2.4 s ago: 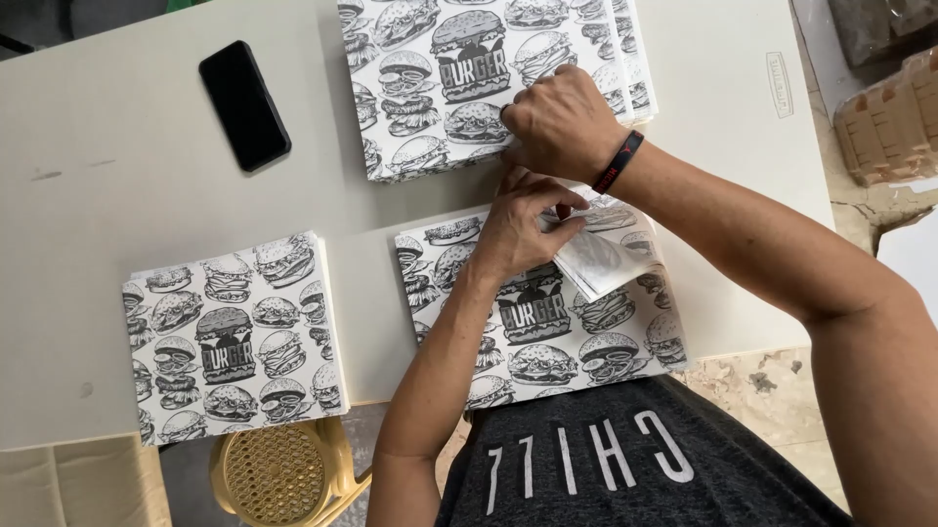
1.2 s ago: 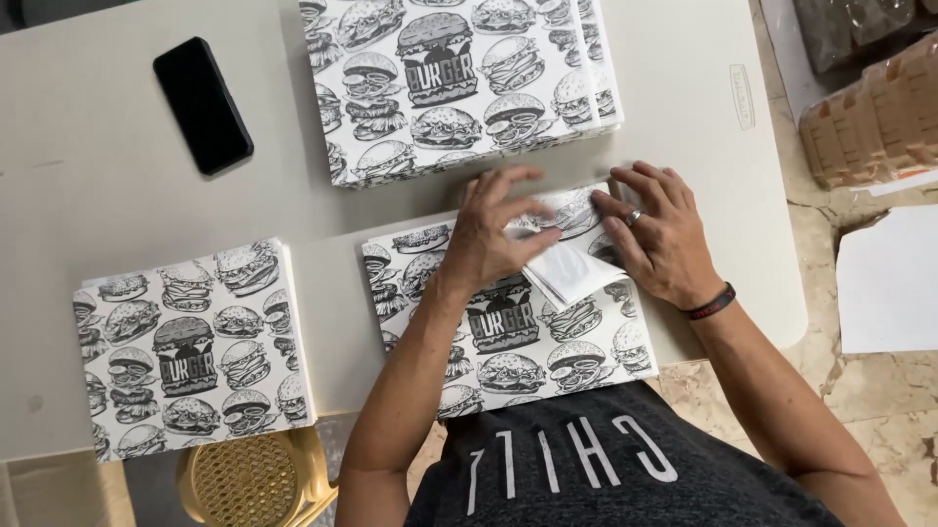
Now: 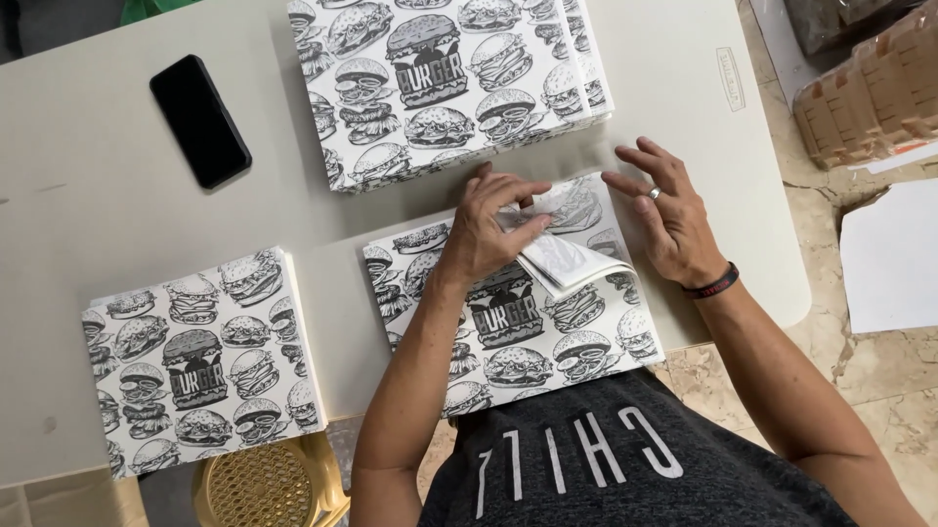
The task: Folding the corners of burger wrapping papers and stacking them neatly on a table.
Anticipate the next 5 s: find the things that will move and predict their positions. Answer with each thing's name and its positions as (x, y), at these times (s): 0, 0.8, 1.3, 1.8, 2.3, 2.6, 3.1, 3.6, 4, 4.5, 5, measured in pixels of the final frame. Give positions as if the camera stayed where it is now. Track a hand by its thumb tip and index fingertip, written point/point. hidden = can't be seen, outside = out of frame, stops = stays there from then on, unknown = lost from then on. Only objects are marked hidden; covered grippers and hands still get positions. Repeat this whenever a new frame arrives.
left hand: (545, 220)/(546, 192) (545, 220)/(526, 228) (552, 216)/(530, 232) (547, 212)/(532, 238) (554, 226)/(533, 197) (551, 209)/(529, 232) (553, 213)/(536, 190) (555, 211)/(528, 230) (551, 219)/(540, 198) (546, 207)/(547, 185) (553, 217)/(534, 241)
right hand: (640, 199)/(603, 178) (628, 201)/(586, 183) (613, 206)/(586, 191) (622, 196)/(590, 186) (628, 198)/(593, 181) (614, 198)/(586, 182) (632, 194)/(597, 180) (607, 205)/(583, 184) (614, 218)/(615, 181) (585, 232)/(586, 238) (605, 207)/(587, 188)

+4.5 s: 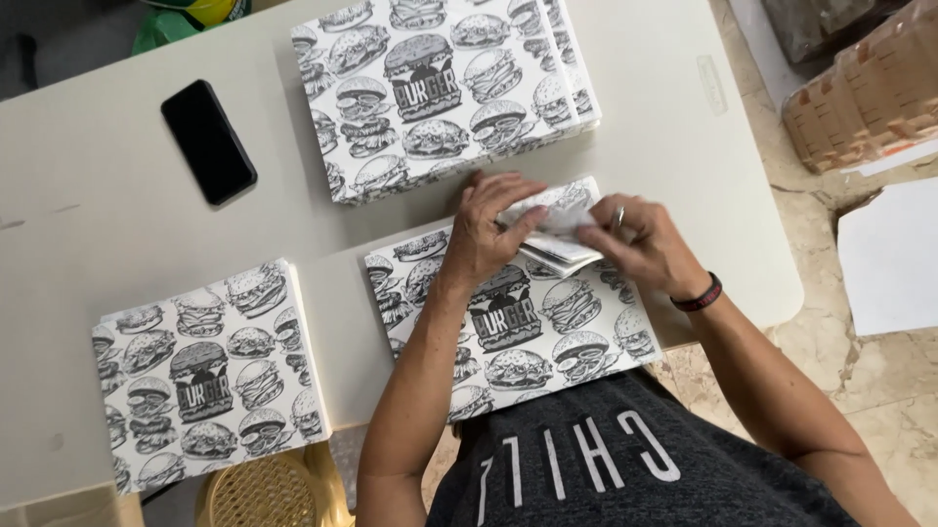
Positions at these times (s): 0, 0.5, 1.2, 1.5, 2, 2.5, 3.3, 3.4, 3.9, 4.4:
left hand: (542, 210)/(543, 189) (549, 219)/(532, 243) (547, 214)/(532, 239) (548, 215)/(521, 233) (545, 208)/(531, 240) (550, 219)/(532, 215) (550, 228)/(539, 223) (549, 229)/(539, 223) (543, 223)/(552, 211) (532, 196)/(549, 188)
right hand: (581, 233)/(582, 238) (600, 208)/(582, 191) (608, 201)/(581, 188) (595, 212)/(571, 195) (606, 199)/(592, 210) (621, 193)/(591, 182) (612, 189)/(588, 188) (631, 197)/(598, 186) (602, 208)/(600, 213) (611, 248)/(578, 246)

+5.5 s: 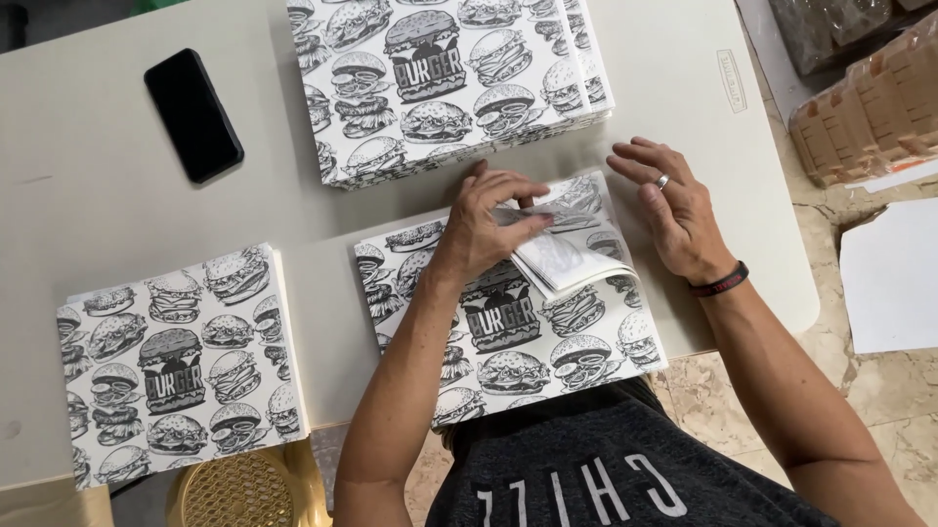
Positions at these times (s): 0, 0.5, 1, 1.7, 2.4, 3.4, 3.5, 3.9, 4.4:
left hand: (547, 222)/(545, 195) (544, 206)/(532, 235) (555, 216)/(543, 208) (554, 216)/(539, 185) (558, 217)/(533, 195) (552, 204)/(532, 232) (551, 204)/(530, 228) (551, 205)/(534, 199) (549, 204)/(523, 226)
right hand: (646, 186)/(608, 161) (619, 192)/(592, 192) (636, 184)/(598, 184) (637, 183)/(598, 177) (629, 187)/(594, 180) (621, 184)/(589, 186) (617, 189)/(588, 187) (636, 181)/(597, 175) (609, 200)/(576, 193)

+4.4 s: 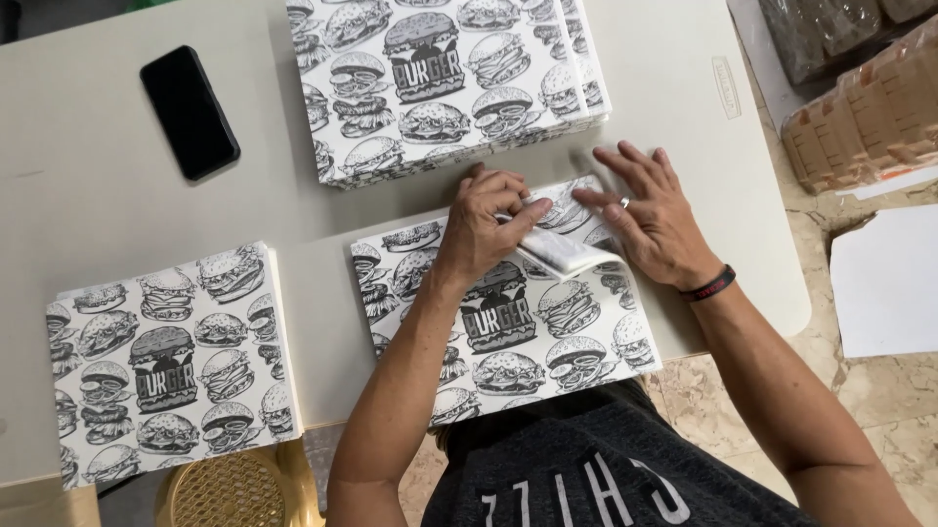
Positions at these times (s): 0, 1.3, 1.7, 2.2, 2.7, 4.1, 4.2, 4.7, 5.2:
right hand: (606, 204)/(573, 196) (609, 196)/(578, 192) (630, 182)/(592, 186) (600, 207)/(568, 196) (608, 192)/(580, 187) (612, 192)/(583, 190) (607, 198)/(578, 195) (619, 186)/(586, 188) (625, 186)/(597, 175)

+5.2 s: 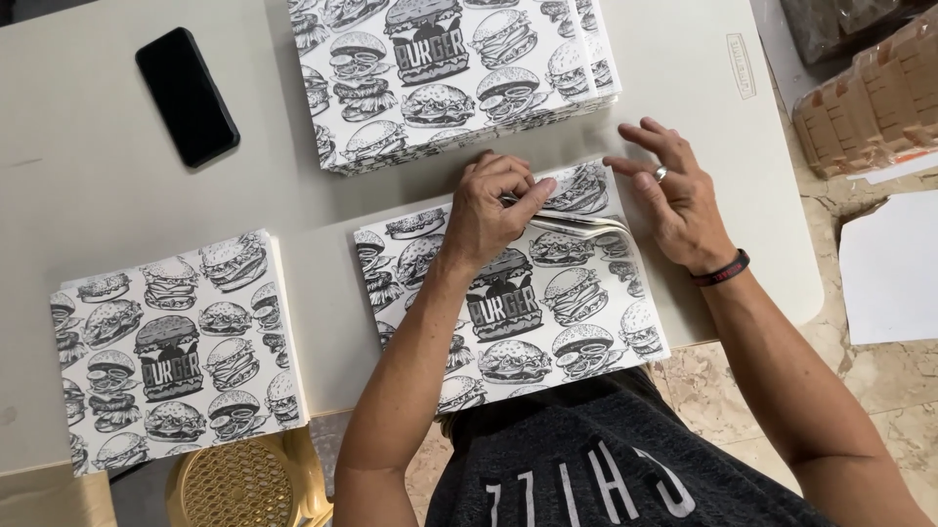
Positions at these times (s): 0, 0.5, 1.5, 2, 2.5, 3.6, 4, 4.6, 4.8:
left hand: (553, 186)/(522, 214) (548, 200)/(540, 187) (548, 196)/(528, 222) (540, 181)/(532, 207) (555, 192)/(534, 219) (556, 198)/(536, 211) (556, 197)/(540, 199) (554, 195)/(528, 198) (545, 186)/(528, 215)
right hand: (636, 172)/(606, 161) (581, 206)/(593, 209) (593, 199)/(594, 201) (605, 224)/(580, 230) (614, 192)/(592, 174) (622, 189)/(593, 175) (638, 173)/(600, 170) (631, 180)/(594, 168) (634, 172)/(598, 175)

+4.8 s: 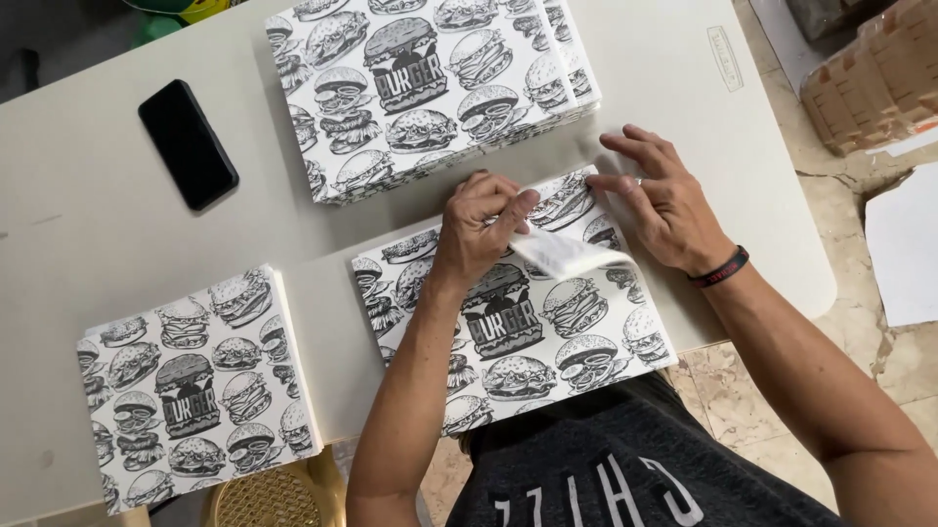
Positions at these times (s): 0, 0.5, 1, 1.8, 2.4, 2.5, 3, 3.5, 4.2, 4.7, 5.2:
bundle of burger-print wrapping papers: (509, 307) (508, 308) (506, 311) (505, 343) (512, 275) (505, 255) (432, 51) (429, 60) (443, 60) stops
left hand: (533, 201)/(519, 231) (538, 202)/(515, 225) (516, 206)/(523, 182) (366, 374)/(366, 387) (384, 339)/(382, 321) (365, 323)/(365, 299) (304, 69)/(303, 57) (319, 82)/(322, 93) (311, 117)/(298, 90) (288, 116)/(261, 86) (59, 393)/(12, 412)
right hand: (621, 180)/(587, 185) (611, 198)/(574, 186) (599, 231)/(598, 234) (656, 258)/(670, 269) (677, 253)/(661, 241) (670, 211)/(652, 218) outside outside outside outside (394, 384)/(365, 341)

